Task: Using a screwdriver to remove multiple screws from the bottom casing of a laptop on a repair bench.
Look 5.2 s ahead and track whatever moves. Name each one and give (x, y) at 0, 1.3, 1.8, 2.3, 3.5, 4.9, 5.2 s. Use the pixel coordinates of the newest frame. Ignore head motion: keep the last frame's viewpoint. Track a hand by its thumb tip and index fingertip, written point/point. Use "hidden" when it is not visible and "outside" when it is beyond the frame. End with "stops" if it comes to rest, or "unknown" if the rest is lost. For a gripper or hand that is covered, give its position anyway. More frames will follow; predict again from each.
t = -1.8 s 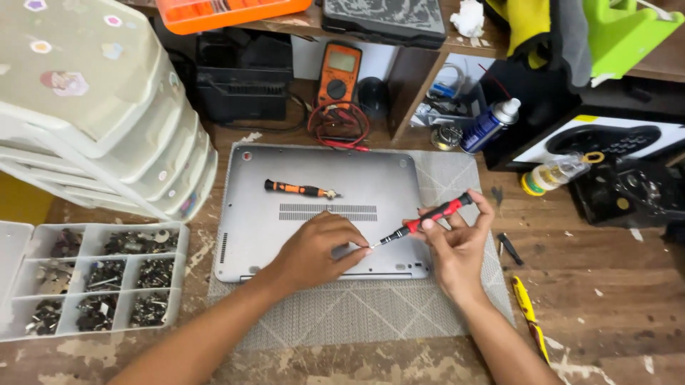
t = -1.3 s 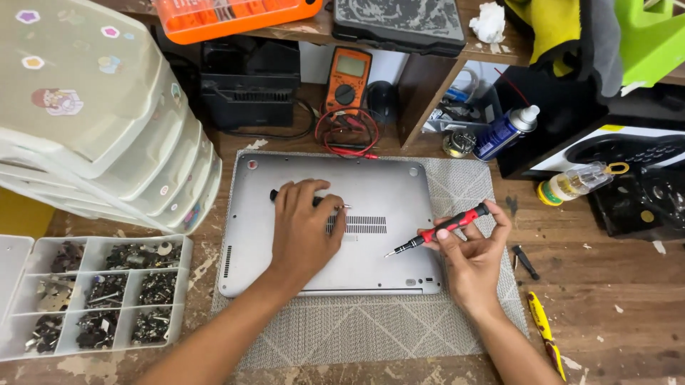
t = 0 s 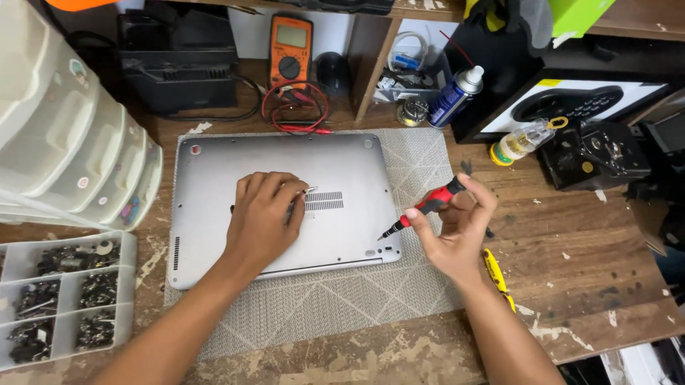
red and black screwdriver: (426, 205) (430, 219) (427, 219) (434, 224) (428, 240) (433, 247) (433, 245)
left hand: (298, 198)/(306, 192) (356, 269)/(372, 249) (356, 270)/(371, 249) (357, 270)/(370, 249) (384, 267)/(394, 249) (390, 261)/(396, 240) (389, 261)/(394, 242)
right hand: (413, 211)/(465, 177) (412, 224)/(444, 202) (407, 225)/(438, 200) (411, 232)/(457, 208) (412, 247)/(443, 219) (421, 264)/(460, 240) (424, 256)/(459, 235)

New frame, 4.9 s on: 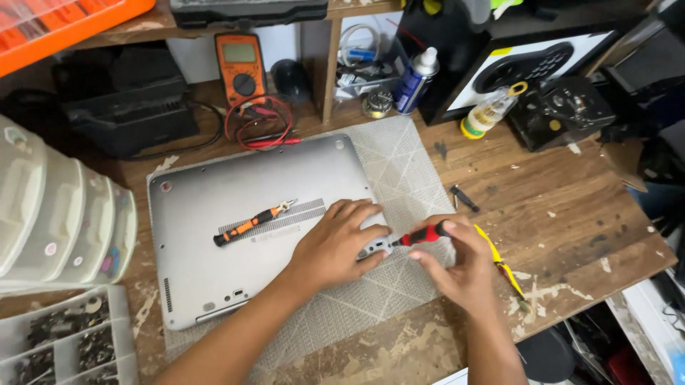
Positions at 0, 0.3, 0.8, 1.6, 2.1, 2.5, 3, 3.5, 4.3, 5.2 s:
red and black screwdriver: (422, 235) (421, 234) (406, 233) (412, 229) (417, 221) (419, 225) (422, 218) (418, 222) stops
left hand: (384, 256)/(387, 234) (383, 256)/(385, 236) (387, 251)/(388, 230) (388, 256)/(387, 231) (389, 255)/(388, 232) (390, 256)/(389, 232) (390, 255)/(389, 232) (413, 240)/(427, 229) (427, 244)/(420, 226) (414, 242)/(426, 218)
right hand: (413, 253)/(445, 224) (415, 246)/(443, 220) (405, 221)/(433, 211) (410, 241)/(410, 226) (408, 234)/(416, 204) (418, 235)/(426, 214) (409, 229)/(419, 203) (412, 224)/(427, 222) (427, 228)/(433, 230) (444, 221)/(433, 229)

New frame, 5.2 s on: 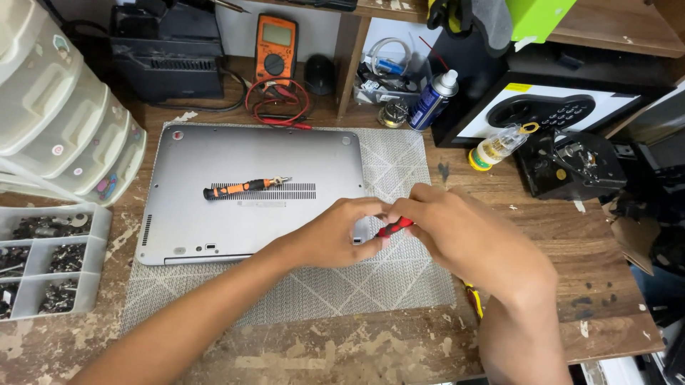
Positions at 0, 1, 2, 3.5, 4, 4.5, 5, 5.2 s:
left hand: (386, 242)/(404, 222) (394, 245)/(394, 241) (390, 240)/(389, 237) (389, 248)/(382, 241) (390, 253)/(375, 240) (390, 252)/(378, 237) (388, 249)/(381, 235) (387, 239)/(391, 240)
right hand: (418, 227)/(406, 231) (394, 238)/(395, 229) (390, 236)/(393, 225) (385, 226)/(408, 232) (382, 226)/(400, 234) (380, 233)/(404, 237) (396, 235)/(391, 232) (377, 238)/(381, 213)

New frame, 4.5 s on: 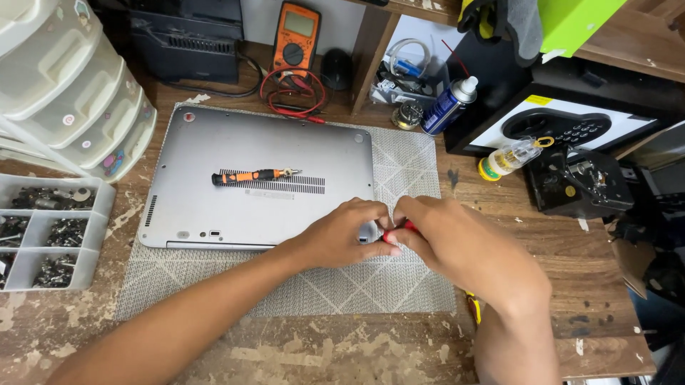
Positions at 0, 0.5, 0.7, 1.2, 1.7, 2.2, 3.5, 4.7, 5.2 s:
red and black screwdriver: (398, 230) (399, 230) (399, 223) (407, 221) (409, 221) (412, 222) (420, 207) (408, 211) (408, 210)
left hand: (399, 253)/(387, 238) (397, 251)/(391, 236) (398, 241)/(401, 242) (398, 241)/(397, 237) (395, 243)/(393, 238) (382, 209)/(393, 215) (309, 176)/(317, 172) (293, 176)/(302, 173) (291, 145)/(279, 130)
right hand: (393, 233)/(416, 240) (408, 237)/(403, 234) (390, 239)/(395, 213) (397, 229)/(406, 207) (395, 228)/(415, 231) (430, 223)/(416, 224) (431, 208)/(432, 212) (408, 215)/(415, 212) (409, 214)/(407, 205)

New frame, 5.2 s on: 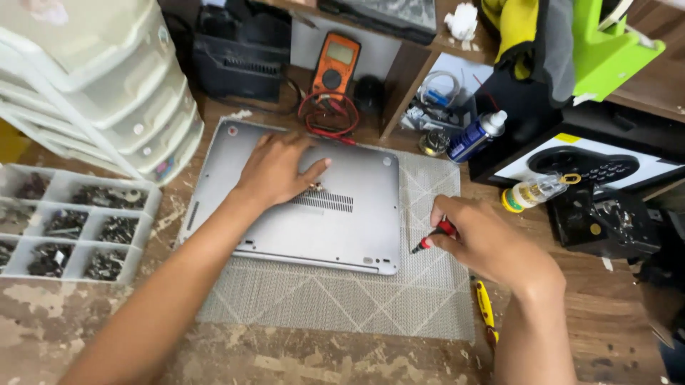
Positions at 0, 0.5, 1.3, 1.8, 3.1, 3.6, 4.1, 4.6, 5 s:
red and black screwdriver: (436, 234) (432, 234) (431, 230) (434, 231) (426, 208) (430, 211) stops
silver laptop: (296, 200) (298, 199) (291, 231) stops
left hand: (326, 163)/(315, 148) (317, 150)/(310, 134) (322, 165)/(308, 155) (335, 201)/(306, 152) (363, 234)/(369, 196) (377, 231)/(396, 215) (384, 239)/(395, 229) stops
right hand: (437, 238)/(434, 229) (430, 236)/(436, 234) (427, 232)/(436, 231) (423, 240)/(433, 238) (423, 216)/(427, 207) (426, 213)/(436, 206) (428, 217)/(440, 213) (428, 218)/(439, 214) (430, 210)/(441, 208)

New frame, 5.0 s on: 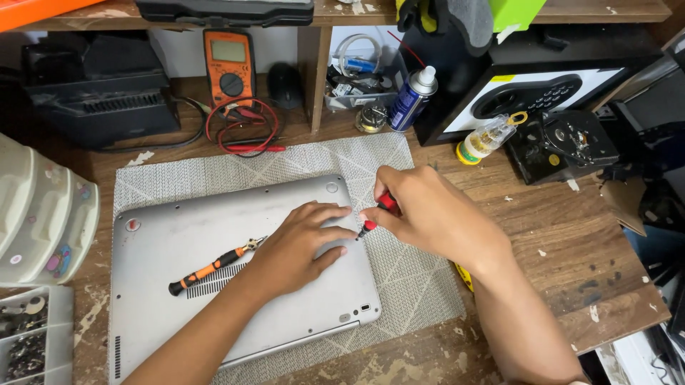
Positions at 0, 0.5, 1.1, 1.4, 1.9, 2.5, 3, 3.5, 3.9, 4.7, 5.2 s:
red and black screwdriver: (378, 212) (381, 216) (377, 218) (374, 223) (375, 227) (378, 226) (384, 213) (382, 219) stops
left hand: (341, 250)/(353, 238) (341, 249)/(358, 238) (340, 248)/(357, 237) (341, 248)/(357, 236) (340, 248)/(356, 235) (363, 238)/(385, 215) (389, 232)/(370, 218) (391, 241)/(375, 220) (388, 234)/(372, 227) (377, 233)/(381, 232) (384, 232)/(381, 236)
right hand: (375, 213)/(387, 206) (381, 226)/(384, 220) (374, 225)/(391, 217) (374, 225)/(384, 224) (384, 231)/(377, 230) (380, 227)/(385, 223) (382, 223)/(389, 210) (382, 227)/(386, 217) (380, 224)/(396, 220) (396, 224)/(381, 227) (391, 228)/(378, 203)

